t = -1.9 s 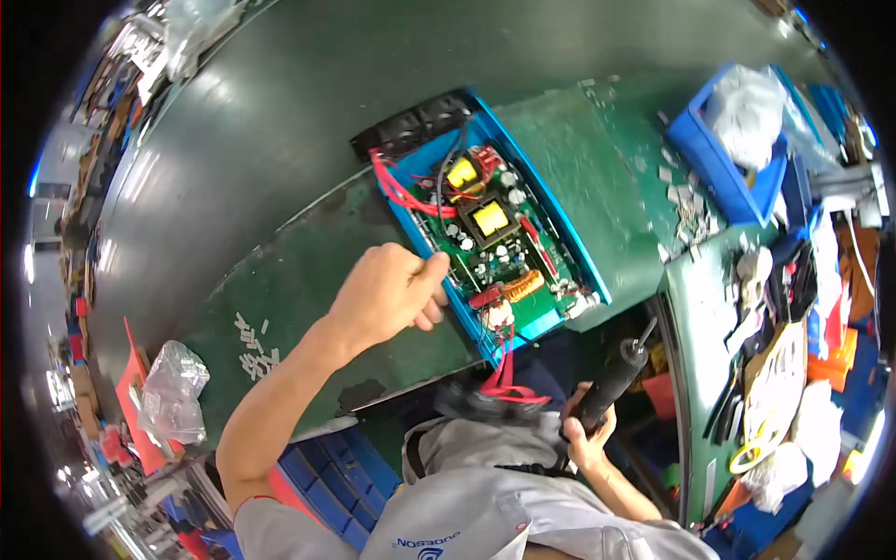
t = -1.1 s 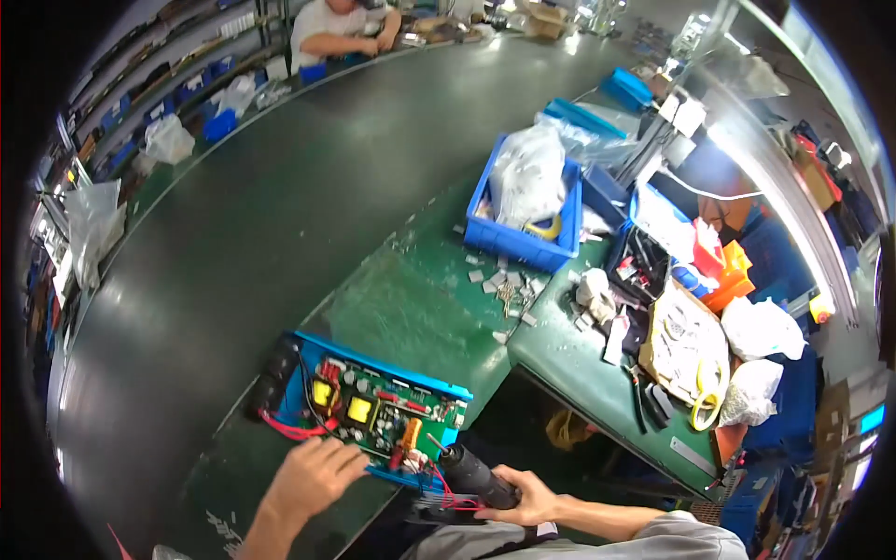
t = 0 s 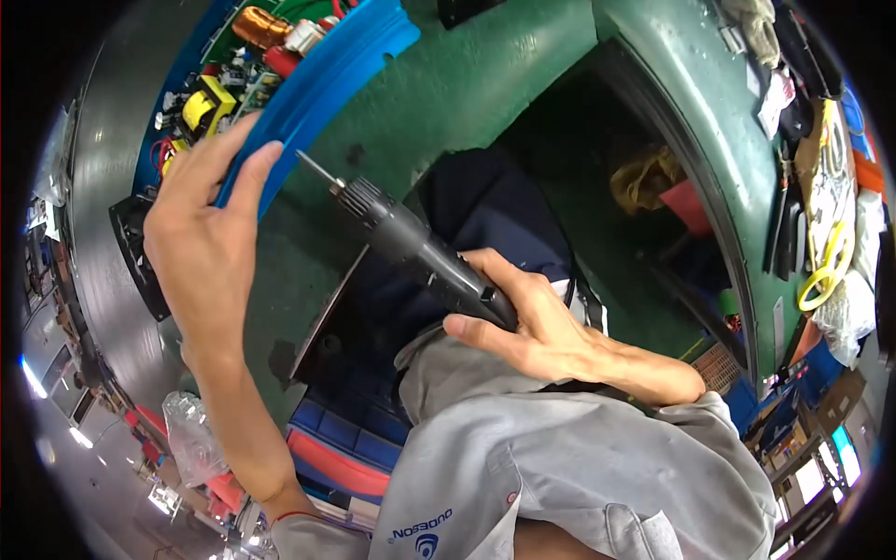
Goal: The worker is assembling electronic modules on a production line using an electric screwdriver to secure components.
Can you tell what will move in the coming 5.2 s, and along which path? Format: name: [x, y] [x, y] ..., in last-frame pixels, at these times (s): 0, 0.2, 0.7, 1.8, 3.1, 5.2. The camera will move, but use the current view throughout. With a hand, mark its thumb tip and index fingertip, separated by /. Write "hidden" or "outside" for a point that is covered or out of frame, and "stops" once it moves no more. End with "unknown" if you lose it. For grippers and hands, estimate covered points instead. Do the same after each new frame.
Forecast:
blue electronic module: [259, 84] [245, 95] [245, 88] [245, 92] [123, 79] [65, 180]
black electric screwdriver: [420, 252] [401, 252] [395, 242] [392, 246] [508, 139] outside
left hand: [262, 151]/[245, 123] [257, 156]/[239, 128] [257, 153]/[241, 121] [255, 159]/[236, 128] [146, 95]/[113, 97] [183, 102]/[188, 151]
right hand: [450, 331]/[450, 273] [428, 325]/[430, 271] [444, 262]/[415, 278] [416, 323]/[423, 285] [575, 177]/[535, 162] unknown

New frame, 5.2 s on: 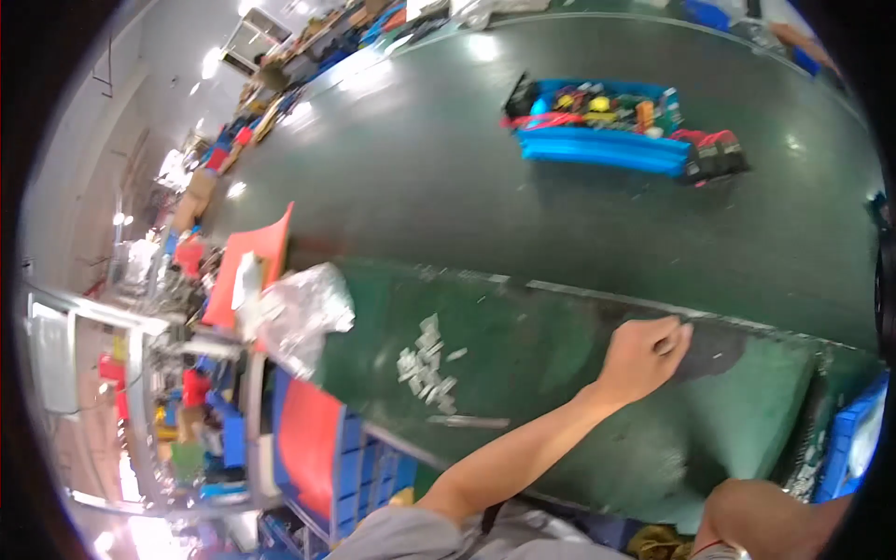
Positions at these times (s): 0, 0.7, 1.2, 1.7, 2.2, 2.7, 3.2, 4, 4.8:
blue electronic module: hidden hidden hidden hidden hidden hidden [865, 201] [826, 235] [698, 447]
left hand: [686, 327]/[649, 345] [635, 338]/[599, 355] [646, 337]/[609, 353] [658, 348]/[621, 363] [624, 328]/[584, 343] [647, 344]/[605, 359] [662, 344]/[622, 360] [677, 327]/[638, 341] [651, 357]/[659, 354]

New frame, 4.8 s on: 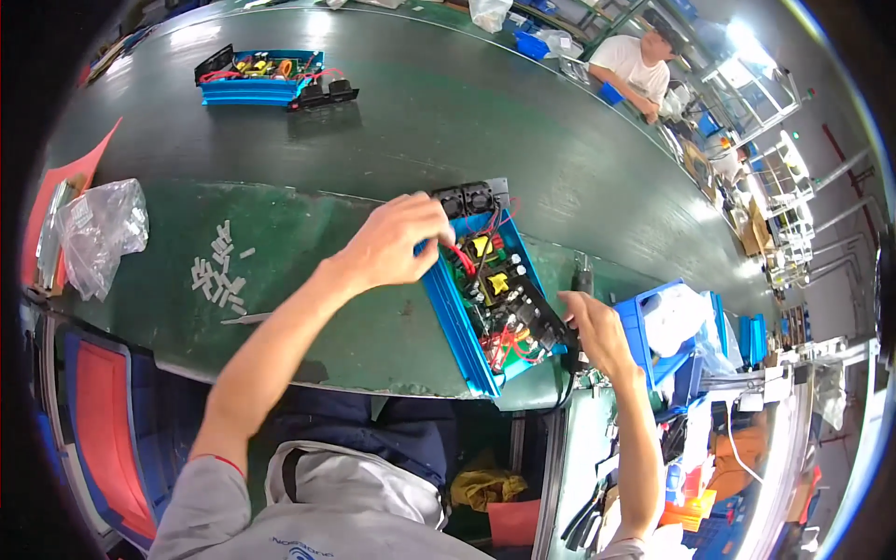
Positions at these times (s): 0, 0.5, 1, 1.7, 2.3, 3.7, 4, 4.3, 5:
blue electronic module: [490, 297] [487, 307] [451, 312] [450, 310] [448, 309] [448, 308] [457, 310] [451, 314] [444, 300]
left hand: [428, 244]/[436, 237] [437, 321]/[427, 285] [404, 339]/[386, 324] [375, 280]/[355, 266] [377, 294]/[374, 304] [385, 277]/[353, 266] [361, 291]/[347, 252] [386, 368]/[396, 348] [279, 316]/[255, 269]
right hand: [566, 313]/[560, 299] [548, 345]/[568, 320] [548, 303]/[572, 294] [521, 323]/[534, 304] [436, 381]/[438, 368] [483, 309]/[480, 283] [539, 397]/[552, 385] [518, 391]/[536, 375] [520, 378]/[548, 359]

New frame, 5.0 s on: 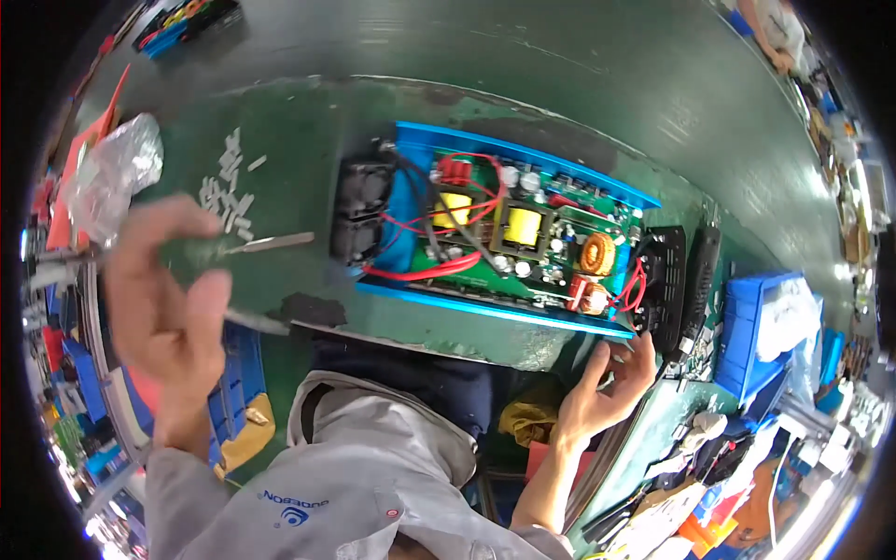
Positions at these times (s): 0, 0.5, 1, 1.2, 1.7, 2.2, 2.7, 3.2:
metal tweezers: [272, 244] [272, 244] [272, 244] [288, 243] [244, 242] [320, 257] [438, 318] [437, 277]
small gray metal strip: [258, 162] [258, 162] [258, 162] [258, 162] [307, 207] [394, 282] [513, 378] [510, 308]
left hand: [214, 281]/[179, 216] [88, 208]/[78, 158] [225, 261]/[203, 232] [269, 264]/[264, 248] [245, 264]/[238, 243] [322, 294]/[330, 267] [444, 343]/[447, 309] [445, 288]/[445, 279]
right hand: [602, 348]/[642, 333] [589, 387]/[627, 374] [380, 296]/[365, 272] [269, 184]/[259, 174] [284, 157]/[281, 148] [457, 323]/[447, 315] [524, 372]/[521, 353] [681, 351]/[704, 347]

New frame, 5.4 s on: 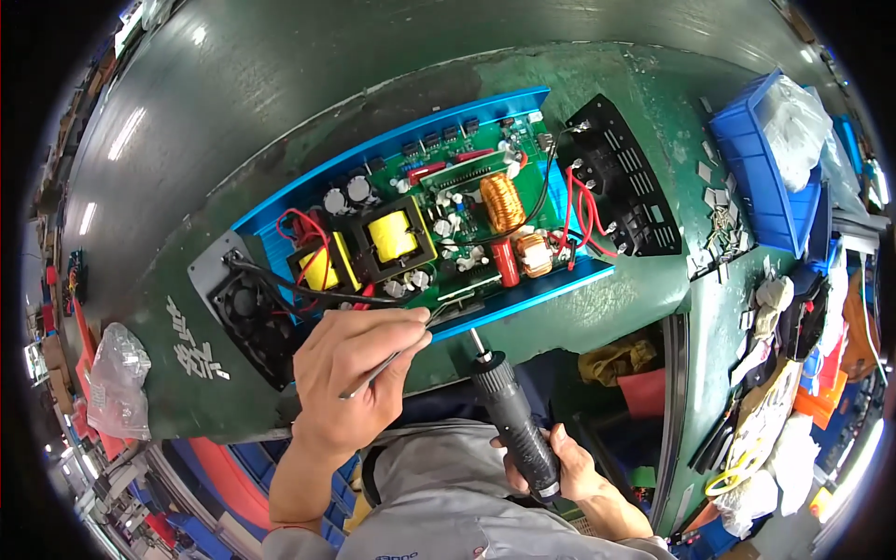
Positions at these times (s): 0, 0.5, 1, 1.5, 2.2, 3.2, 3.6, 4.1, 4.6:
black electric screwdriver: [512, 420] [504, 427] [493, 416] [493, 419] [507, 413] [561, 390] [702, 241] [690, 180] [690, 180]
metal tweezers: [389, 360] [393, 367] [377, 357] [426, 398] [440, 392] [440, 375] [202, 394] hidden hidden
left hand: [407, 333]/[399, 327] [418, 347]/[413, 340] [375, 366]/[395, 349] [399, 358]/[411, 315] [406, 350]/[426, 297] [412, 350]/[434, 305] [201, 368]/[189, 360] [204, 351]/[198, 343] [307, 424]/[323, 418]
right hand: [560, 421]/[487, 446] [513, 480]/[478, 446] [485, 472]/[485, 447] [489, 472]/[487, 444] [553, 441]/[499, 433] [599, 407]/[538, 411] [693, 287]/[698, 266] [608, 312]/[642, 280] [335, 465]/[312, 442]

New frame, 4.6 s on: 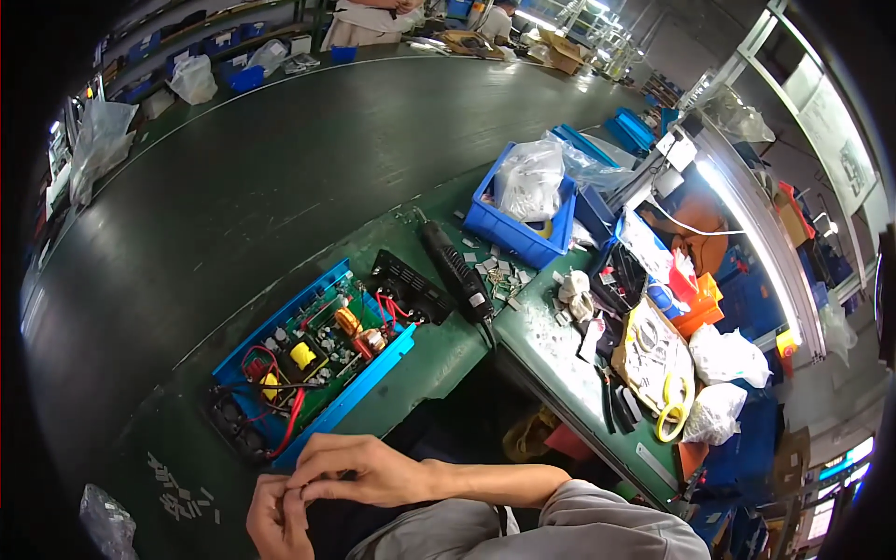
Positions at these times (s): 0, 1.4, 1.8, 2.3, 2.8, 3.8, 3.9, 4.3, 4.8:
black electric screwdriver: [454, 269] [454, 269] [451, 262] [480, 423] [395, 486] [367, 489] [366, 488] [380, 500] [398, 499]
metal tweezers: hidden [275, 453] [286, 468] hidden hidden [242, 439] [241, 437] [263, 454] [273, 474]
left hand: [286, 491]/[296, 493] [280, 453]/[269, 448] [289, 455]/[281, 448] [275, 452]/[272, 449] [269, 439]/[269, 439] [258, 435]/[251, 423] [257, 433]/[250, 422] [275, 446]/[270, 443] [283, 456]/[274, 448]
right hand: [312, 499]/[291, 485] [475, 303]/[482, 279] [467, 289]/[481, 258] [471, 448]/[462, 440] [410, 522]/[410, 498] [402, 496]/[386, 494] [401, 493]/[385, 494] [411, 490]/[386, 522] [431, 482]/[409, 537]

